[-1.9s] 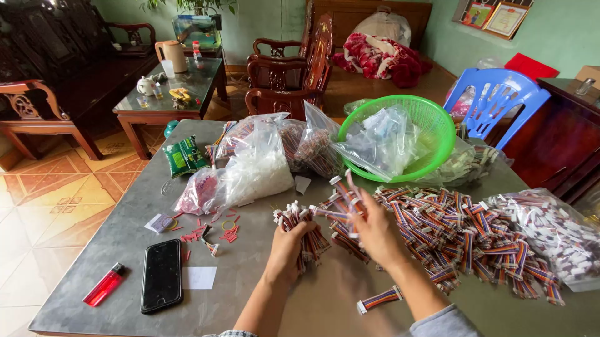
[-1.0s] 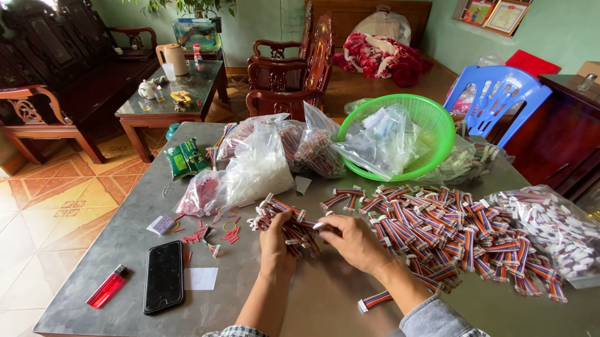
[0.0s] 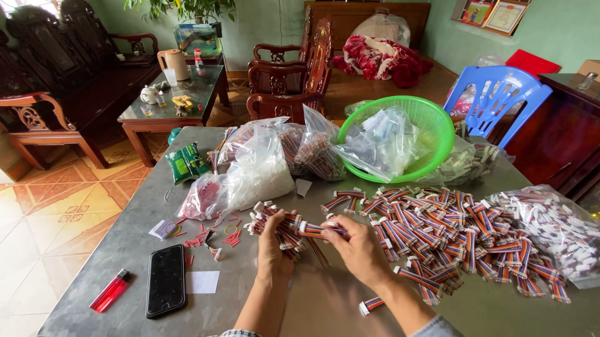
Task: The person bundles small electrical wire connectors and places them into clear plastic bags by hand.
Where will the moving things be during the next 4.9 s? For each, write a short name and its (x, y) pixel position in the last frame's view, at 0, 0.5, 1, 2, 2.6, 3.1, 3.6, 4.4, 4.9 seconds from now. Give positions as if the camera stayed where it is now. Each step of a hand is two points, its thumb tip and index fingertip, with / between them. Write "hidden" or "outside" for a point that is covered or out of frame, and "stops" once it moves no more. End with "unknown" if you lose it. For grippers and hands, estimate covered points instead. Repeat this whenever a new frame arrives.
large bundle of striped wire connectors: (278, 230) (289, 230) (282, 231) (297, 225) (287, 229) stops
left hand: (282, 212)/(284, 212) (299, 216)/(304, 213) (285, 212)/(284, 213) (314, 217)/(311, 227) (296, 216)/(294, 217) (295, 215)/(294, 215) (294, 215)/(293, 215) (296, 213)/(297, 216) (300, 213)/(294, 215)
right hand: (323, 234)/(321, 228) (310, 222)/(309, 223) (340, 266)/(334, 256) (318, 233)/(313, 232) (342, 192)/(355, 192) (334, 201)/(326, 193) (320, 204)/(327, 207) (319, 200)/(316, 199) (345, 207)/(346, 205)

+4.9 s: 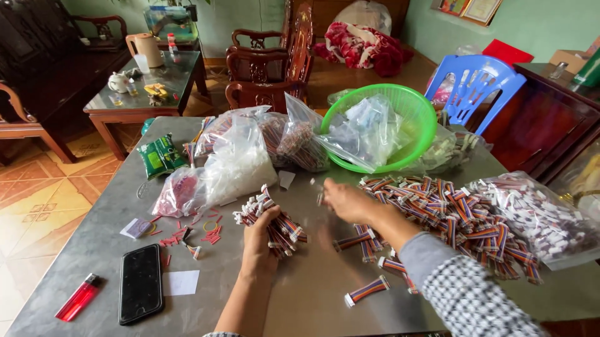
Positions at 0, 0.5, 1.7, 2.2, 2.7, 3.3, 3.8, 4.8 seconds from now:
large bundle of striped wire connectors: (271, 223) (271, 224) (273, 225) (288, 228) (281, 230) (275, 231) (297, 235) (311, 240)
single striped wire connector: (367, 291) (367, 291) (361, 275) hidden hidden hidden hidden hidden
left hand: (283, 208)/(276, 211) (282, 211)/(276, 212) (281, 212)/(281, 213) (303, 220)/(300, 206) (293, 214)/(295, 210) (280, 214)/(281, 211) (312, 227)/(319, 216) (333, 245)/(319, 223)
right hand: (329, 199)/(330, 198) (352, 241)/(371, 217) (357, 283)/(367, 274) (300, 203)/(290, 199) (290, 219)/(285, 204) (332, 241)/(329, 241) (323, 232)/(315, 224) (321, 220)/(300, 196)

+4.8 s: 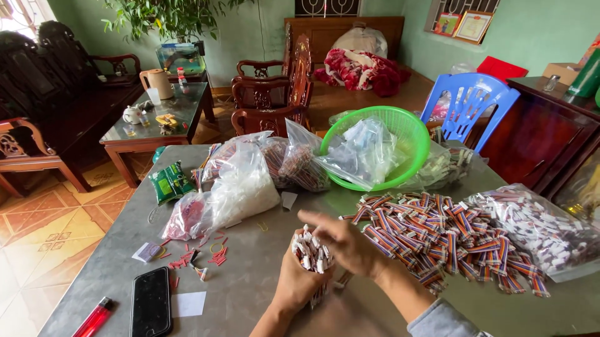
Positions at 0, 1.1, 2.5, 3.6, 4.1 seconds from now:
large bundle of striped wire connectors: (312, 257) (325, 248) (354, 255) (393, 278) (380, 305)
clear plastic zip bag: (359, 155) (359, 155) (370, 158) (288, 260) (300, 291)
left hand: (334, 261)/(320, 240) (338, 265)/(326, 237) (348, 190)/(363, 168) (288, 307)/(311, 283) (335, 308)/(338, 288)
right hand: (318, 236)/(301, 215) (317, 257)/(310, 242) (348, 240)/(343, 241) (389, 262)/(374, 245) (362, 317)/(345, 287)

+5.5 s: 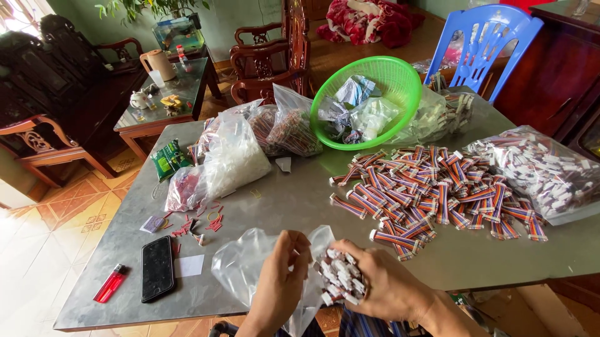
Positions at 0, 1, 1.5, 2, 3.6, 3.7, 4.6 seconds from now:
large bundle of striped wire connectors: (341, 276) (346, 261) (330, 273) hidden (292, 241) (293, 240) (308, 243)
clear plastic zip bag: (267, 273) (308, 231) (346, 277) (343, 295) (313, 246) (316, 247) (334, 255)
left hand: (303, 253)/(306, 252) (319, 295)/(325, 287) unknown
right hand: (333, 300)/(327, 255) (335, 253)/(335, 252) (309, 264)/(313, 278) unknown

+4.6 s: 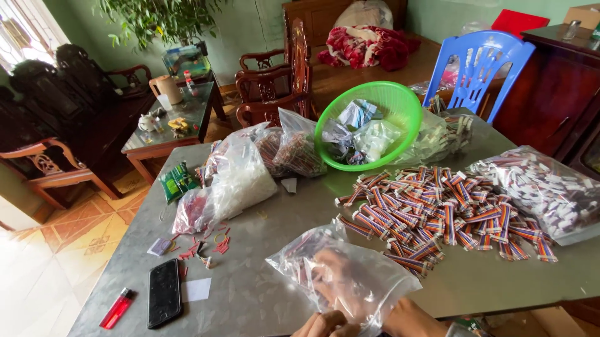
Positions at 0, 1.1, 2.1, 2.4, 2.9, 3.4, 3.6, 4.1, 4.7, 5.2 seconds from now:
large bundle of striped wire connectors: (314, 264) (249, 213) (240, 242) stops
clear plastic zip bag: (341, 276) (258, 180) (262, 244) stops
small bundle of striped wire connectors: hidden hidden (390, 246) (388, 246) (375, 251) (349, 244) (333, 244) (331, 242) (328, 241) (329, 233)
left hand: (345, 323)/(355, 320) (213, 149)/(219, 150) (380, 273)/(367, 244) (367, 255)/(376, 240) (357, 245)/(347, 242) (352, 236)/(352, 243) (332, 233)/(337, 237) (333, 234)/(338, 240) (334, 231)/(339, 233) (344, 220)/(337, 231)
right hand: (320, 293)/(319, 289) (502, 309)/(482, 292) (397, 259)/(404, 241) (398, 262)/(401, 234) (380, 257)/(381, 255) (358, 267)/(352, 264) (369, 243)/(365, 239) (335, 211)/(350, 224) (343, 227)/(360, 217) (364, 215)/(368, 217)

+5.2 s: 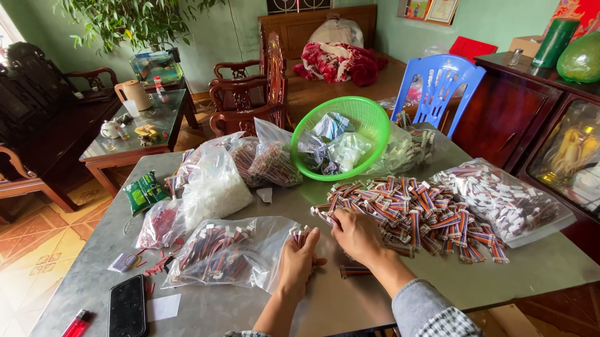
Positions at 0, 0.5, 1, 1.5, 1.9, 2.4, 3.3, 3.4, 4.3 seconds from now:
small bundle of striped wire connectors: (303, 243) (300, 235) (301, 239) (304, 240) (306, 232) (293, 229) (294, 238) (293, 236) (301, 240)
left hand: (318, 230)/(311, 241) (303, 222)/(308, 235) (300, 227)/(306, 234) (313, 228)/(312, 236) (315, 224)/(315, 238) (301, 217)/(307, 230) (297, 228)/(299, 227) (297, 225)/(301, 230) (312, 228)/(316, 235)
right hand: (337, 225)/(340, 226) (323, 232)/(322, 223) (357, 231)/(372, 198) (366, 223)/(373, 214) (354, 204)/(352, 203) (306, 243)/(296, 223) (349, 231)/(362, 227) (333, 239)/(342, 229) (339, 239)/(341, 253)

